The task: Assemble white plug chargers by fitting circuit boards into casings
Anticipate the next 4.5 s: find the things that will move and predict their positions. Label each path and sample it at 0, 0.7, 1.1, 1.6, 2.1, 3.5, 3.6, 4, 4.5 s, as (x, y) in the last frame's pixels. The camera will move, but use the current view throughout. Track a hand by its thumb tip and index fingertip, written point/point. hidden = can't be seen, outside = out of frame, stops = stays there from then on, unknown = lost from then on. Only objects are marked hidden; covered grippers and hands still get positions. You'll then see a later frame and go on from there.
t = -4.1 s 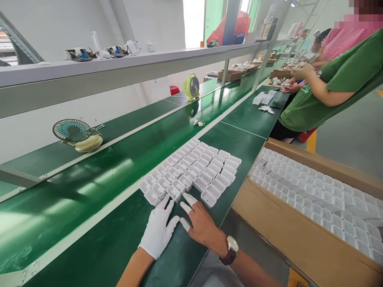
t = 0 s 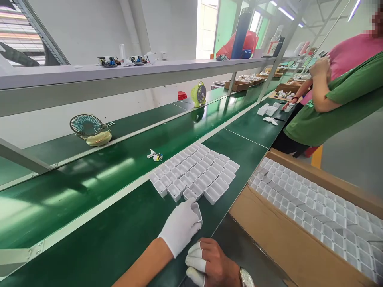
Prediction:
white charger casing: (196, 211) (185, 203) (185, 203) (185, 203) (185, 203) (96, 252) (97, 252) (101, 250) (101, 249)
circuit board with white plug cap: (156, 157) (156, 157) (136, 171) (132, 193) (138, 210) (119, 245) (123, 242) (130, 236) (128, 237)
left hand: (199, 223)/(195, 228) (179, 200)/(180, 195) (141, 174)/(134, 168) (135, 199)/(131, 187) (165, 214)/(164, 213) (99, 261)/(83, 246) (100, 262)/(77, 246) (108, 260)/(86, 240) (108, 257)/(87, 237)
right hand: (188, 276)/(184, 265) (196, 227)/(189, 221) (195, 226)/(188, 221) (193, 222)/(188, 215) (194, 225)/(188, 219) (137, 249)/(124, 231) (136, 250)/(125, 224) (143, 236)/(133, 221) (142, 236)/(131, 223)

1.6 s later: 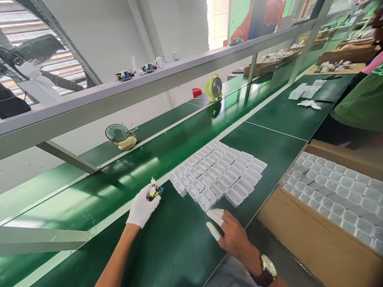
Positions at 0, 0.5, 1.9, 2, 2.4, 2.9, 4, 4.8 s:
white charger casing: (203, 203) (203, 203) (131, 240) (131, 240) (134, 238) (134, 237) (145, 247) (146, 248)
circuit board with white plug cap: (154, 191) (159, 208) (146, 238) (150, 235) (156, 230) (154, 230) (142, 247) (144, 247)
left hand: (158, 196)/(154, 186) (184, 213)/(183, 212) (133, 248)/(121, 234) (134, 249)/(116, 233) (140, 248)/(123, 229) (140, 245)/(123, 227) (146, 257)/(138, 232) (147, 257)/(140, 231)
right hand: (213, 224)/(208, 216) (214, 227)/(207, 220) (162, 243)/(150, 225) (162, 243)/(151, 219) (166, 231)/(157, 216) (165, 231)/(156, 219) (158, 246)/(141, 238) (160, 246)/(143, 239)

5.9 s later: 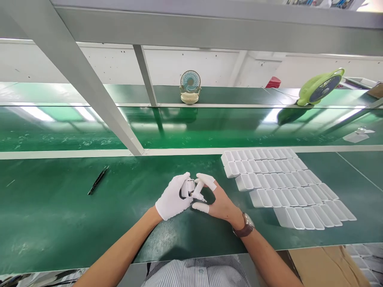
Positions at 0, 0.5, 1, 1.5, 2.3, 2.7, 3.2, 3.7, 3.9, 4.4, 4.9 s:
white charger casing: (189, 188) (189, 191) (188, 189) (186, 190) (185, 191) (192, 180) (195, 184) (186, 185) stops
circuit board with white plug cap: (195, 190) (189, 185) (190, 185) (187, 184) (186, 186) (196, 175) (190, 175) (188, 175) (186, 177) hidden hidden
left hand: (189, 196)/(188, 175) (180, 185)/(186, 174) (186, 190)/(186, 172) (187, 188)/(188, 177) (177, 183)/(179, 172) (174, 180)/(176, 171) (183, 186)/(183, 174) (189, 196)/(185, 171) (189, 197)/(185, 172) (190, 200)/(186, 177) (190, 200)/(186, 176)
right hand: (196, 204)/(200, 175) (199, 194)/(191, 187) (199, 196)/(186, 191) (197, 197)/(185, 194) (192, 199)/(182, 191) (200, 189)/(192, 180) (199, 189)/(191, 179) (194, 183)/(189, 174) (192, 183)/(185, 178) (191, 184)/(183, 181) (191, 185)/(185, 186)

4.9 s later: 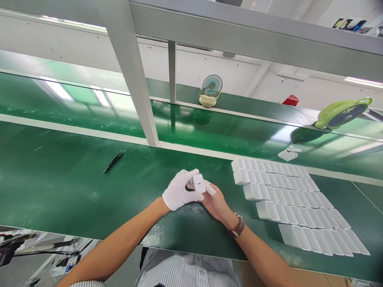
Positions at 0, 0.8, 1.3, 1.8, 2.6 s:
circuit board with white plug cap: hidden (201, 172) (202, 181) (203, 185) (208, 174)
left hand: (200, 196)/(199, 173) (197, 185)/(197, 171) (196, 188)/(196, 172) (197, 192)/(197, 173) (200, 197)/(196, 169)
right hand: (204, 182)/(197, 182) (201, 187)/(203, 175) (199, 193)/(202, 177) (202, 195)/(203, 178) (208, 182)/(205, 172)

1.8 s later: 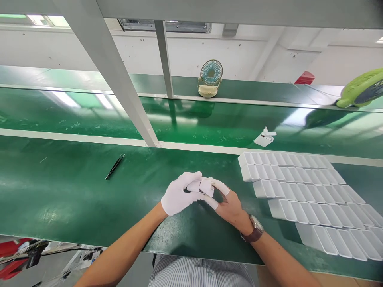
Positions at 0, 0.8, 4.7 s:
circuit board with white plug cap: (206, 187) (211, 175) hidden
left hand: (200, 195)/(199, 174) (204, 200)/(198, 170) (254, 181)/(249, 180)
right hand: (206, 198)/(206, 180) (211, 184)/(208, 172) unknown

